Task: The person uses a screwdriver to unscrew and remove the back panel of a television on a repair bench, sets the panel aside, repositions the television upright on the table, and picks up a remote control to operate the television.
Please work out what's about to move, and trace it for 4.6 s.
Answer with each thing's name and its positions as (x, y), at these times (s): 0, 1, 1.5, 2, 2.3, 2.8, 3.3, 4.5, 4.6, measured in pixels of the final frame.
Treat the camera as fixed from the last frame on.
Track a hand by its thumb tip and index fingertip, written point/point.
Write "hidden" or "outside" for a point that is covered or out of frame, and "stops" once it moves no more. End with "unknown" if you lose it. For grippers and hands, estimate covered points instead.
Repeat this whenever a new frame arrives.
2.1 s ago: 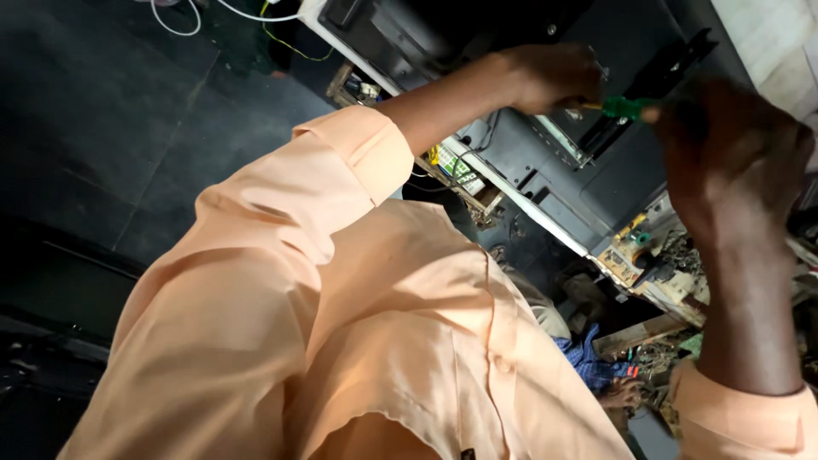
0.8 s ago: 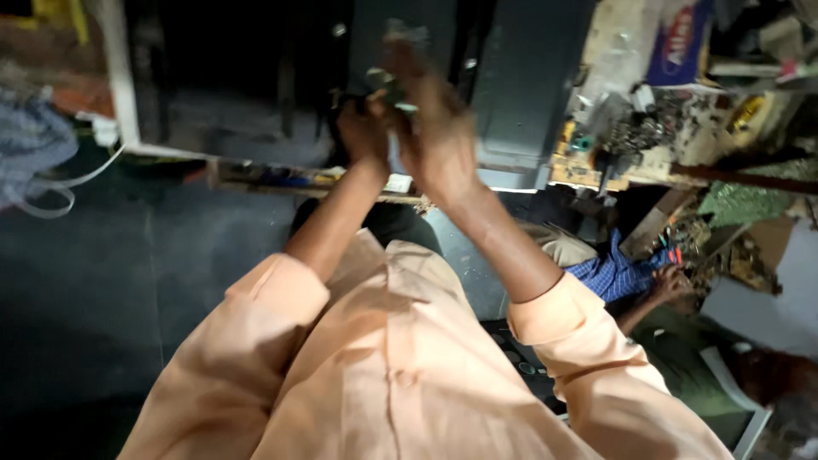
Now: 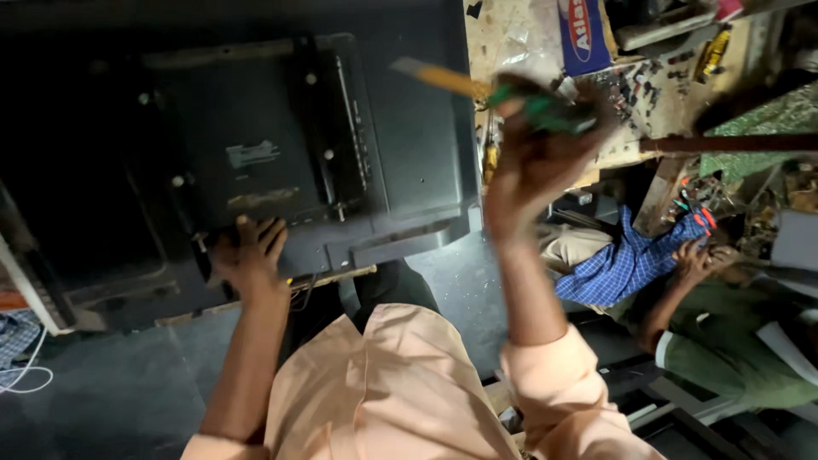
green-handled screwdriver with yellow shaft: (498, 96) outside (575, 42) (404, 276) (370, 312) (352, 309) (324, 308) (299, 260) (298, 258)
left hand: (238, 228)/(232, 221) (253, 225)/(255, 219) (328, 238)/(338, 236) (304, 260)/(320, 246) (291, 282)/(308, 266) (279, 279)/(289, 278) (273, 277)/(284, 274) (285, 241)/(293, 232) (284, 240)/(293, 232)
right hand: (499, 106)/(573, 90) outside (583, 53)/(658, 35) (417, 291)/(469, 268) (378, 324)/(424, 310) (363, 321)/(397, 314) (331, 316)/(365, 308) (261, 279)/(276, 267) (260, 276)/(273, 265)

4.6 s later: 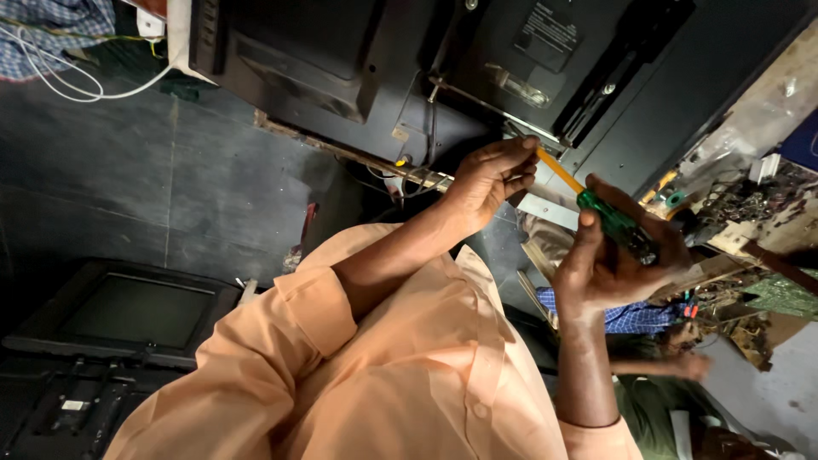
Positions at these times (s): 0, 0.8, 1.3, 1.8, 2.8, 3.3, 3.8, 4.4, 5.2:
green-handled screwdriver with yellow shaft: (584, 197) (570, 185) (563, 188) (560, 178) (533, 176) (537, 168) (527, 173) (523, 188) (482, 161)
left hand: (523, 150)/(531, 145) (557, 182)/(575, 151) (548, 188)/(551, 168) (545, 175)/(548, 148) (514, 161)/(521, 147) (509, 150)/(505, 147) (505, 159)/(505, 147) (493, 168)/(513, 160) (497, 169)/(506, 147)
right hand: (596, 207)/(650, 215) (569, 190)/(636, 180) (594, 229)/(636, 240) (603, 246)/(648, 259) (564, 241)/(596, 224) (575, 238)/(627, 225) (548, 217)/(581, 199) (550, 209)/(592, 194) (710, 156)/(716, 151)

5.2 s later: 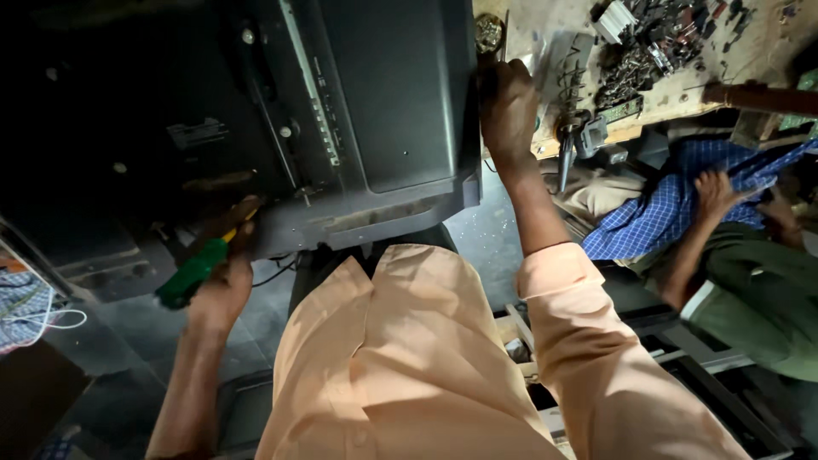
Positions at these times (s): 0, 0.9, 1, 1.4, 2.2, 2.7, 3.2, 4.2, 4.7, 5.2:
green-handled screwdriver with yellow shaft: (217, 248) (220, 295) (207, 301) (180, 324) (160, 346) (160, 350) (173, 337) (205, 278) (146, 286) (143, 292)
black power cord: (275, 273) (294, 257) (287, 259) (224, 263) (200, 295) (191, 307) (188, 304) (217, 265) (160, 285) (142, 304)
left hand: (245, 241)/(245, 218) (247, 279)/(241, 266) (236, 282)/(231, 268) (204, 316)/(208, 301) (181, 355)/(189, 337) (181, 358)/(191, 341) (191, 349)/(200, 331) (225, 301)/(234, 288) (160, 305)/(160, 302) (159, 310)/(162, 295)
right hand: (486, 76)/(486, 68) (508, 59)/(504, 60) (479, 108)/(473, 114) (289, 245)/(285, 238) (280, 239)/(278, 235) (283, 240)/(282, 237) (277, 242)/(280, 238) (280, 240)/(282, 233) (269, 235)/(276, 231) (227, 251)/(234, 242)

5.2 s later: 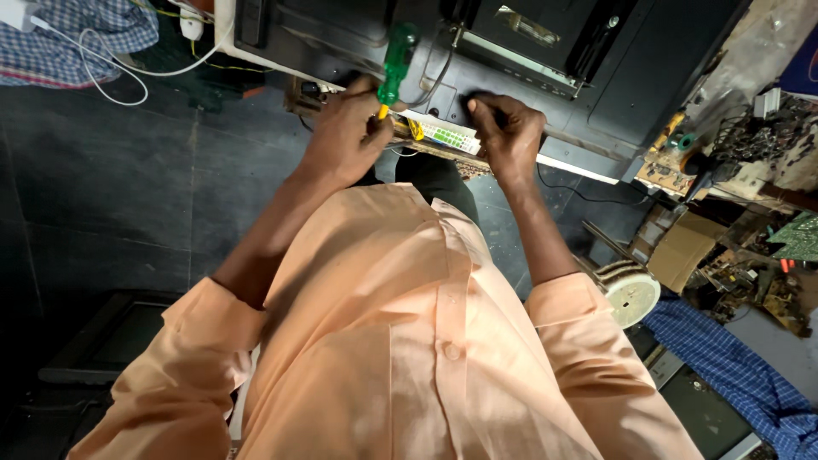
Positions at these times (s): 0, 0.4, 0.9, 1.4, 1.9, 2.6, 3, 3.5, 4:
green-handled screwdriver with yellow shaft: (389, 92) (405, 91) (406, 90) (402, 93) (420, 99) (455, 90) (536, 110) (550, 114) (513, 144)
black power cord: (424, 97) (429, 93) (431, 87) (425, 88) (417, 100) (406, 115) stops
left hand: (389, 121)/(399, 107) (404, 119)/(414, 105) (405, 119)/(413, 105) (405, 121)/(417, 108) (427, 127)/(419, 123) (467, 121)/(466, 110) (543, 136)/(545, 124) (560, 138)/(559, 125) (522, 154)/(530, 146)
right hand: (473, 104)/(475, 101) (468, 100)/(471, 94) (463, 100)/(464, 94) (456, 108)/(461, 96) (439, 118)/(445, 104) (554, 107)/(553, 90) (702, 88)/(703, 83) (717, 74)/(728, 59) (733, 77)/(733, 56)

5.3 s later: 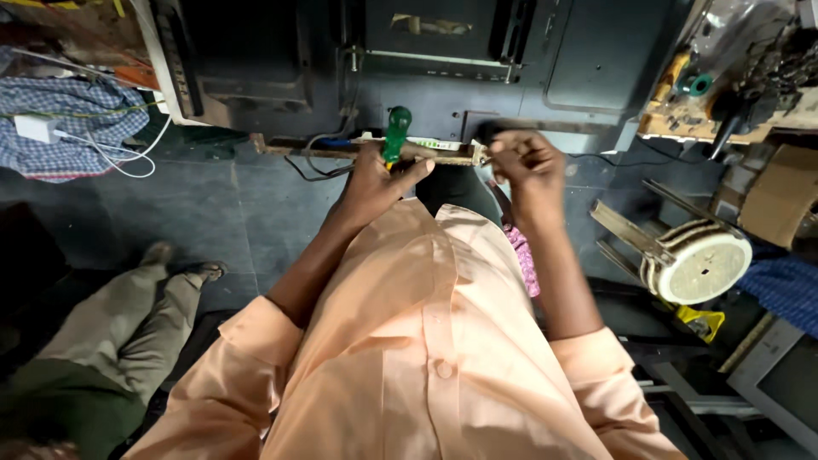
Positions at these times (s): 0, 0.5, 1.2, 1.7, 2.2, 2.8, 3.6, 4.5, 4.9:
green-handled screwdriver with yellow shaft: (392, 147) (370, 149) (348, 143) (335, 142) (317, 136) (309, 139) (303, 145) (303, 146) (311, 141)
left hand: (429, 167)/(431, 159) (402, 168)/(407, 162) (379, 164)/(384, 157) (366, 164)/(371, 158) (349, 157)/(355, 149) (341, 157)/(345, 148) (333, 161)/(338, 152) (331, 166)/(335, 154) (335, 169)/(334, 140)
right hand: (498, 147)/(501, 141) (447, 144)/(451, 137) (437, 139)/(440, 134) (434, 128)/(444, 144) (435, 127)/(444, 142) (381, 138)/(382, 142) (370, 136)/(378, 132) (362, 135)/(371, 135) (363, 132)/(374, 134)

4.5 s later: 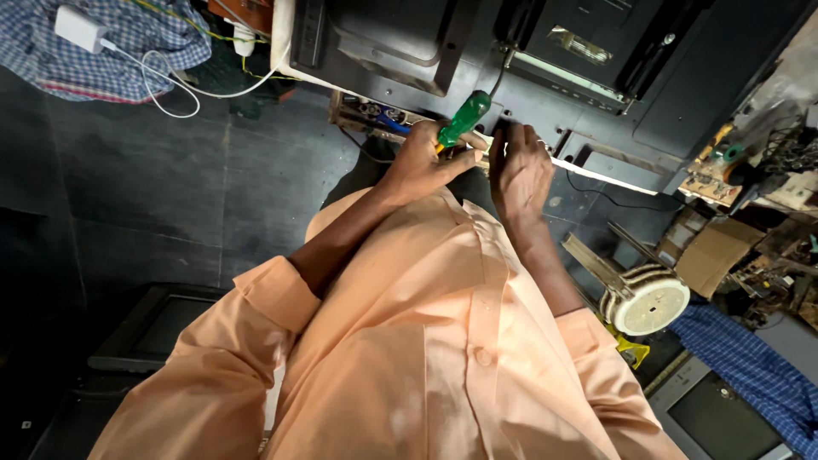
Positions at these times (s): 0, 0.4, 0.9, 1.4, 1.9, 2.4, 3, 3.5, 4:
green-handled screwdriver with yellow shaft: (450, 133) (461, 130) (506, 122) (576, 150) (568, 139) (565, 146) (572, 125) (556, 141) (557, 130)
left hand: (475, 158)/(481, 147) (479, 162)/(485, 134) (496, 139)/(503, 126) (555, 148)/(563, 140) (545, 139)/(551, 132) (544, 142)/(553, 136) (558, 133)/(563, 119) (545, 140)/(546, 126) (544, 137)/(557, 114)
right hand: (500, 135)/(507, 137) (497, 132)/(504, 136) (522, 128)/(536, 117) (597, 156)/(621, 144) (589, 146)/(602, 134) (586, 155)/(600, 146) (599, 175)/(628, 165) (590, 164)/(615, 148) (569, 161)/(593, 145)

